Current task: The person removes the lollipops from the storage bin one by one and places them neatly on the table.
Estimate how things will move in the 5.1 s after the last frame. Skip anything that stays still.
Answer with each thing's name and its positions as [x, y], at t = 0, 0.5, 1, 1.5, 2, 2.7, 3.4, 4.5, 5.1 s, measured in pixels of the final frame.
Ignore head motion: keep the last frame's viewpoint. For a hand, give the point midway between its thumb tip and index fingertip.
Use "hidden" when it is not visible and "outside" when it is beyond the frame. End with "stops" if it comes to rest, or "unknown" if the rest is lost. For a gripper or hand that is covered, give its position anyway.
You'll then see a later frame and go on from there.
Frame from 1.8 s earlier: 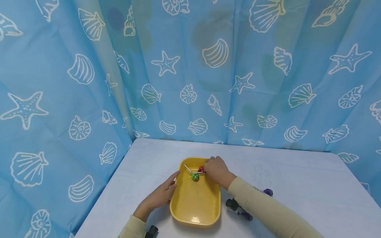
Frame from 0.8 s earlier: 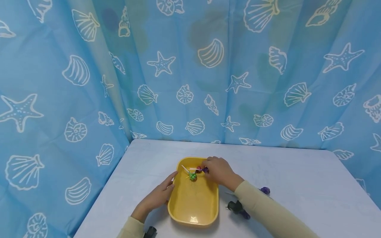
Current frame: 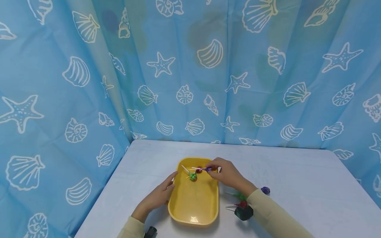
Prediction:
purple lollipop: [208, 169] [215, 171] [224, 173] [238, 177] [252, 184] [263, 194] [266, 199] stops
right hand: [209, 168] [216, 168] [225, 171] [238, 174] [252, 181] [263, 191] [266, 196] [265, 188] [254, 182]

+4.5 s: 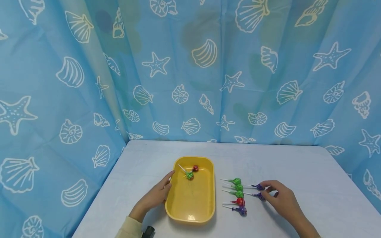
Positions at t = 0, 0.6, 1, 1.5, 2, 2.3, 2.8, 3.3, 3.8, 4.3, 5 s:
right hand: [261, 185] [250, 179] [242, 176] [233, 172] [223, 170] [216, 167] [205, 167] [197, 168] [193, 169] [192, 171] [194, 175]

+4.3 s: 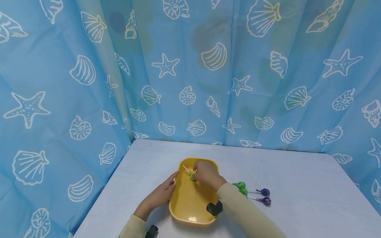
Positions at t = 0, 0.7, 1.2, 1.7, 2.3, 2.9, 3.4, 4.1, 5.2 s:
green lollipop: [192, 176] [191, 174] [193, 174] [196, 170] [201, 169] [209, 171] [215, 172] [230, 178] [255, 194]
right hand: [197, 173] [198, 177] [198, 175] [199, 171] [203, 168] [211, 169] [217, 170] [231, 176] [255, 190]

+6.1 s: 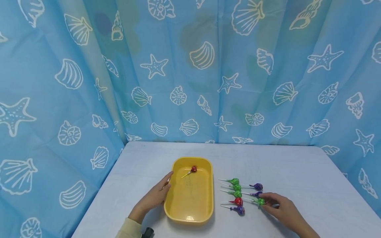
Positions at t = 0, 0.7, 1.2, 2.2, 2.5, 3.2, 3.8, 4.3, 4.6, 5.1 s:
right hand: [260, 199] [261, 199] [265, 195] [248, 178] [241, 174] [225, 167] [212, 165] [203, 165] [199, 164] [195, 166]

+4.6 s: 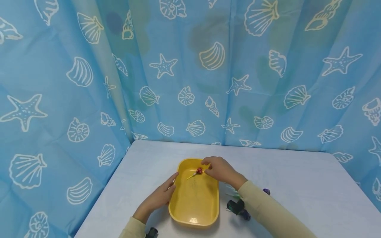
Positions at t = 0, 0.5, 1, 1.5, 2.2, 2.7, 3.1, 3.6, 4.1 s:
red lollipop: [199, 171] [199, 171] [195, 174] [196, 177] [198, 175] [202, 173] [207, 172] [212, 174] [220, 178]
right hand: [206, 166] [201, 167] [201, 170] [203, 172] [201, 174] [205, 172] [208, 173] [211, 173] [220, 176]

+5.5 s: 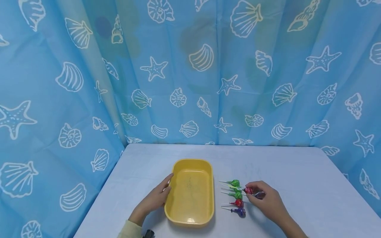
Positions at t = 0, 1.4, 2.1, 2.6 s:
red lollipop: [248, 190] [264, 212] [263, 214] [262, 215]
right hand: [247, 187] [261, 208] [262, 210] [263, 206]

